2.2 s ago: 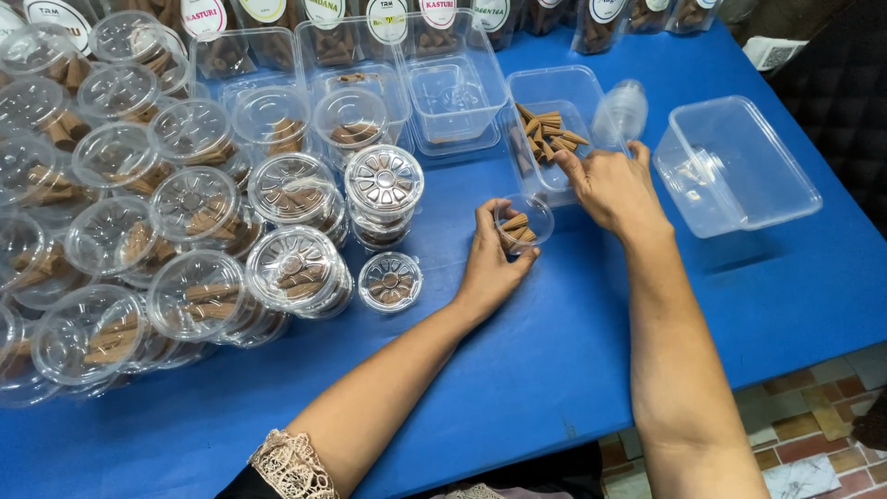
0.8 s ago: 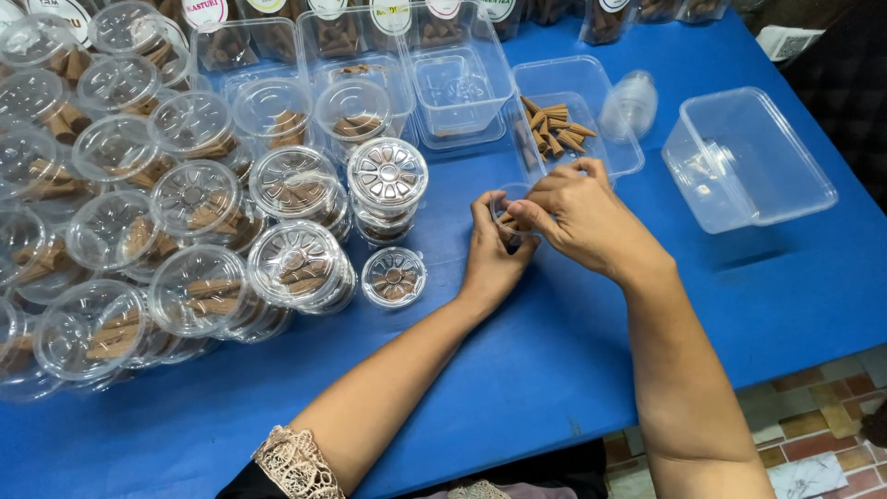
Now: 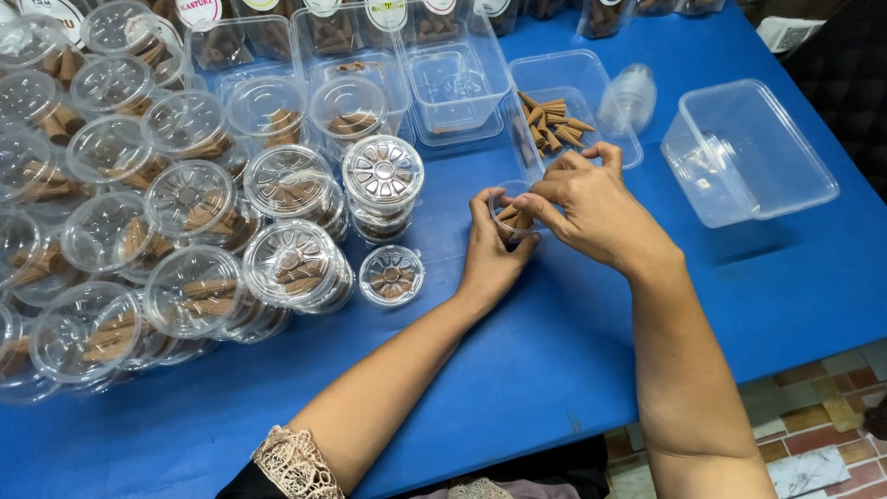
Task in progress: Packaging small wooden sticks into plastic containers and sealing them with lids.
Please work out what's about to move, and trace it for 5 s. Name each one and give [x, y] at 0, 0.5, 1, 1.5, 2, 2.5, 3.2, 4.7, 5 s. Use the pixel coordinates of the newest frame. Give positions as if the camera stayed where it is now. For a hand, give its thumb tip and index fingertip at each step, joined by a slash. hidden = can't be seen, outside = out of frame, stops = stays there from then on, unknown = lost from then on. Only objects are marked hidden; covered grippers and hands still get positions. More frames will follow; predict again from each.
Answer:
small clear plastic cup of brown cones: [514, 213] [517, 214] [521, 213] [519, 214] [520, 214] [522, 214] [523, 214] [545, 249] [539, 251]
thin clear plastic lid: [711, 155] [711, 155] [711, 155] [711, 155] [707, 166] [698, 165] [773, 89] [527, 169] [538, 173]
left hand: [543, 236]/[505, 192] [544, 236]/[507, 193] [541, 236]/[509, 193] [540, 237]/[508, 193] [539, 238]/[508, 193] [541, 238]/[509, 193] [544, 237]/[512, 189] [560, 275]/[544, 225] [569, 285]/[538, 213]
right hand: [509, 201]/[537, 221] [574, 145]/[580, 149] [761, 128]/[750, 134] [725, 170]/[725, 168] [710, 191]/[706, 174] [706, 196]/[700, 168] [785, 104]/[807, 71] [559, 151]/[553, 120] [561, 144]/[553, 135]

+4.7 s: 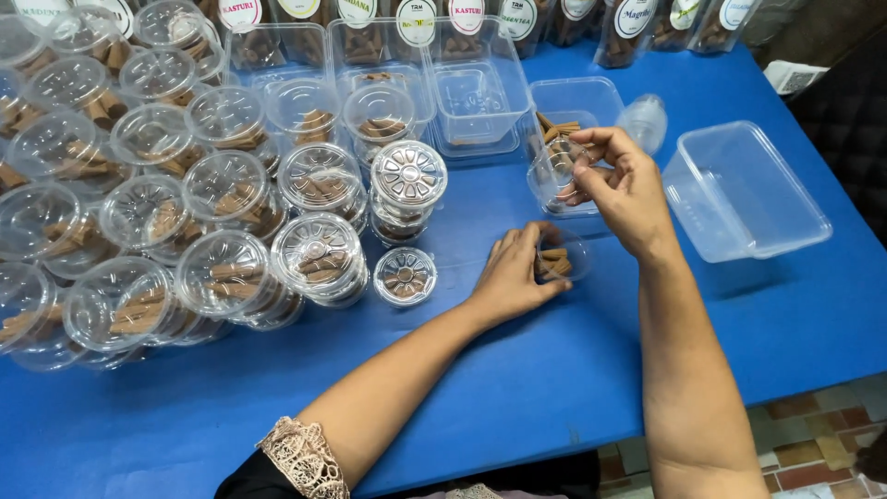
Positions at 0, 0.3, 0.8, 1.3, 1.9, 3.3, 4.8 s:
thin clear plastic lid: [561, 173] [562, 178] [540, 194] [532, 210] [537, 217] [535, 229] [544, 203]
left hand: [569, 287]/[556, 238] [578, 296]/[552, 226] [524, 213]/[503, 190] [508, 208]/[524, 204] [502, 207]/[512, 201] [520, 206]/[516, 208] [502, 205]/[499, 182]
right hand: [576, 167]/[574, 138] [579, 161]/[572, 153] [552, 172]/[545, 178] [533, 181]/[534, 175] [541, 180]/[542, 187] [533, 196]/[547, 207] [562, 197]/[560, 181]

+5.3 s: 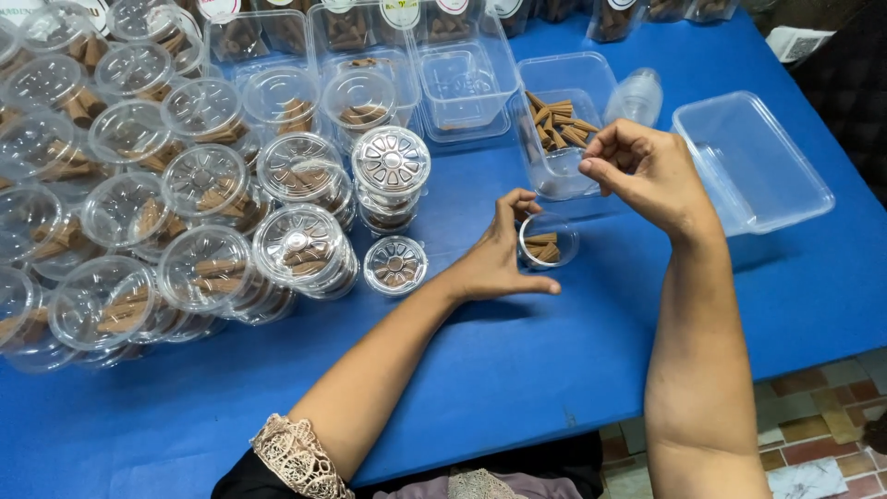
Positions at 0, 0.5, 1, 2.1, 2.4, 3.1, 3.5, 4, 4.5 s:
small clear plastic cup of brown cones: [547, 243] [538, 231] [509, 206] [504, 196] [511, 197] [507, 198] [508, 197] [511, 199] [545, 177]
thin clear plastic lid: [565, 176] [554, 175] [510, 186] [506, 185] [514, 188] [509, 191] [509, 192] [513, 195] [549, 172]
left hand: [561, 288]/[535, 197] [553, 261]/[518, 182] [539, 223]/[471, 160] [527, 208]/[493, 166] [532, 214]/[500, 170] [542, 227]/[488, 172] [537, 222]/[489, 171] [546, 231]/[488, 175] [539, 239]/[491, 179]
right hand: [580, 166]/[584, 161] [573, 172]/[577, 166] [518, 199]/[522, 192] [513, 203]/[521, 201] [533, 161]/[537, 158] [531, 178]/[528, 175] [532, 178]/[528, 174] [536, 183]/[533, 180] [570, 164]/[575, 159]

